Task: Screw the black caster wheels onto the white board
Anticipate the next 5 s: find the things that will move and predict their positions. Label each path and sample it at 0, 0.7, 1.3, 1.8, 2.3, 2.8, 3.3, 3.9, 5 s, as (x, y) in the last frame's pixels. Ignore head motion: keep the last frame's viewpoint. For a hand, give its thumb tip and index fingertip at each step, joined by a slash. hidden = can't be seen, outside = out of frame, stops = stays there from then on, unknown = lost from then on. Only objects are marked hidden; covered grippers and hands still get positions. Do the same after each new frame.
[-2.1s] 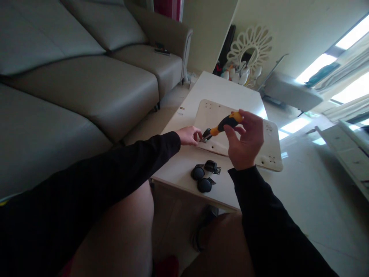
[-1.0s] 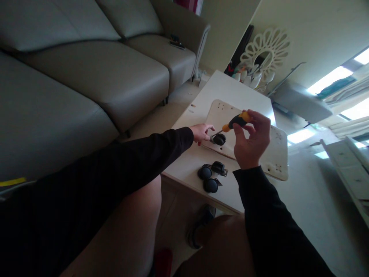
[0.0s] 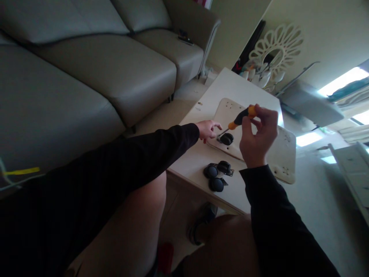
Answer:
yellow and black screwdriver: (240, 119) (242, 121) (242, 122) (240, 122) (241, 121) (243, 123) (243, 123) (241, 121) (293, 154)
left hand: (212, 138)/(221, 130) (212, 140)/(219, 131) (211, 138)/(219, 131) (210, 137)/(217, 132) (211, 137)/(217, 133) (210, 138)/(216, 135) (211, 138)/(216, 135) (208, 136)/(213, 131) (205, 132)/(204, 129)
right hand: (243, 120)/(252, 110) (251, 116)/(256, 113) (249, 116)/(256, 116) (249, 121)/(249, 116) (252, 115)/(252, 113) (250, 114)/(256, 117) (249, 117)/(257, 118) (242, 119)/(247, 118) (294, 151)/(300, 146)

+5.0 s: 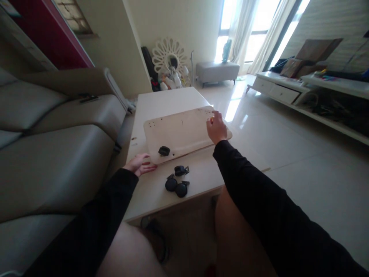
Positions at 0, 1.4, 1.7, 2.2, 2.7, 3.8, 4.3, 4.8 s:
yellow and black screwdriver: (212, 121) hidden hidden (212, 145) (209, 132) (196, 128) (177, 133) (175, 135)
white board: (184, 133) (182, 132) (179, 133) (173, 135) (170, 134) stops
left hand: (150, 157)/(148, 155) (134, 150)/(131, 148) (127, 159)/(127, 157) (132, 172)/(129, 170) (136, 174)/(132, 172) (168, 153)/(167, 153) (175, 160)/(176, 156) (176, 161)/(177, 152)
right hand: (209, 119)/(210, 112) (220, 140)/(224, 139) (217, 143)/(221, 144) (205, 152)/(211, 154) (201, 136)/(206, 139) (189, 124)/(191, 119) (170, 126)/(174, 123) (167, 126)/(171, 125)

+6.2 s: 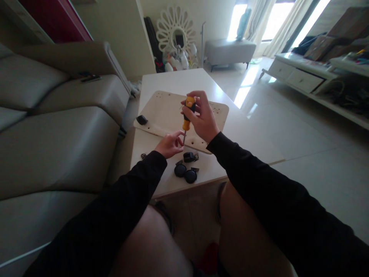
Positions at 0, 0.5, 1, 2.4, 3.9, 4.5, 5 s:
yellow and black screwdriver: (188, 114) (187, 115) (190, 112) (233, 96) (229, 105) (225, 107) (222, 107)
black caster wheel: (190, 157) (190, 157) (190, 157) (198, 139) (202, 138) stops
small metal screw: (183, 145) (184, 146) (186, 146) (209, 125) (214, 137) stops
left hand: (183, 149)/(186, 138) (185, 150)/(187, 139) (187, 149)/(187, 137) (197, 144)/(200, 134) (203, 144)/(201, 136) stops
right hand: (183, 108)/(187, 98) (184, 112)/(180, 99) (187, 113)/(186, 94) (233, 89)/(245, 73) (226, 106)/(233, 90) (222, 107)/(228, 90) (219, 108)/(223, 91)

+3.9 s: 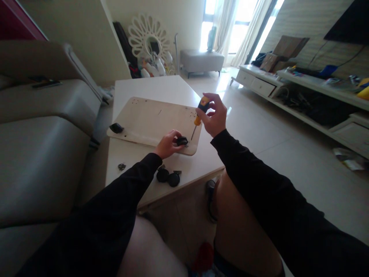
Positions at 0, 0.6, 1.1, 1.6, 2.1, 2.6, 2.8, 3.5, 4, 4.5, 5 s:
yellow and black screwdriver: (201, 110) (198, 111) (196, 112) (195, 113) (192, 116) (190, 119) (189, 120) (191, 121) stops
right hand: (199, 111)/(203, 96) (195, 112)/(198, 97) (193, 113)/(194, 98) (192, 114)/(192, 99) (190, 118)/(187, 103) (189, 121)/(184, 107) (192, 116)/(184, 106) (188, 115)/(192, 113) (188, 112)/(195, 111) stops

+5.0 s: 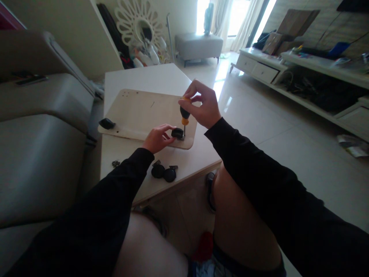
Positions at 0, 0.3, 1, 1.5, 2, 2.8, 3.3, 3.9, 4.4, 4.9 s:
yellow and black screwdriver: (185, 113) (184, 110) (185, 110) (184, 112) (184, 112) (183, 113) (185, 113) (183, 113) (195, 96) (187, 84)
left hand: (175, 138)/(176, 130) (176, 139)/(177, 129) (180, 142)/(181, 133) (179, 141)/(181, 132) (178, 141)/(179, 131) (178, 140)/(178, 131) (178, 140)/(179, 132) (178, 140)/(178, 131) (178, 143)/(180, 131) (152, 135)/(151, 127)
right hand: (181, 101)/(187, 101) (184, 101)/(186, 101) (184, 100)/(187, 99) (183, 101)/(187, 100) (183, 101)/(188, 100) (179, 103)/(182, 102) (179, 104)/(186, 103) (180, 108)/(186, 105) (191, 97)/(199, 80) (185, 86)/(197, 52)

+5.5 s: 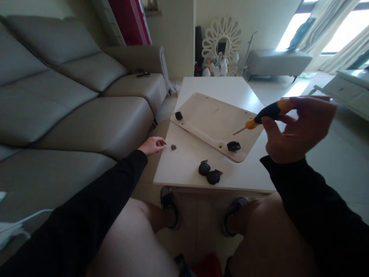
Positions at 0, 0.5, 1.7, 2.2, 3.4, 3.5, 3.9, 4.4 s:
yellow and black screwdriver: (264, 116) (255, 117) (245, 119) (238, 121) (236, 122) (236, 122) (238, 122) (255, 121)
small metal screw: hidden hidden hidden (191, 150) (195, 149) (196, 149) (196, 149) (215, 149)
left hand: (167, 148)/(166, 146) (173, 149)/(172, 147) (177, 146)/(177, 145) (193, 151)/(190, 150) (197, 151)/(197, 146) (196, 151)/(198, 146) (197, 152)/(199, 146) (204, 155)/(205, 148)
right hand: (260, 122)/(291, 98) (249, 127)/(279, 100) (240, 126)/(264, 98) (236, 126)/(259, 104) (236, 125)/(254, 106) (235, 126)/(254, 106) (234, 127)/(257, 107) (252, 121)/(273, 101)

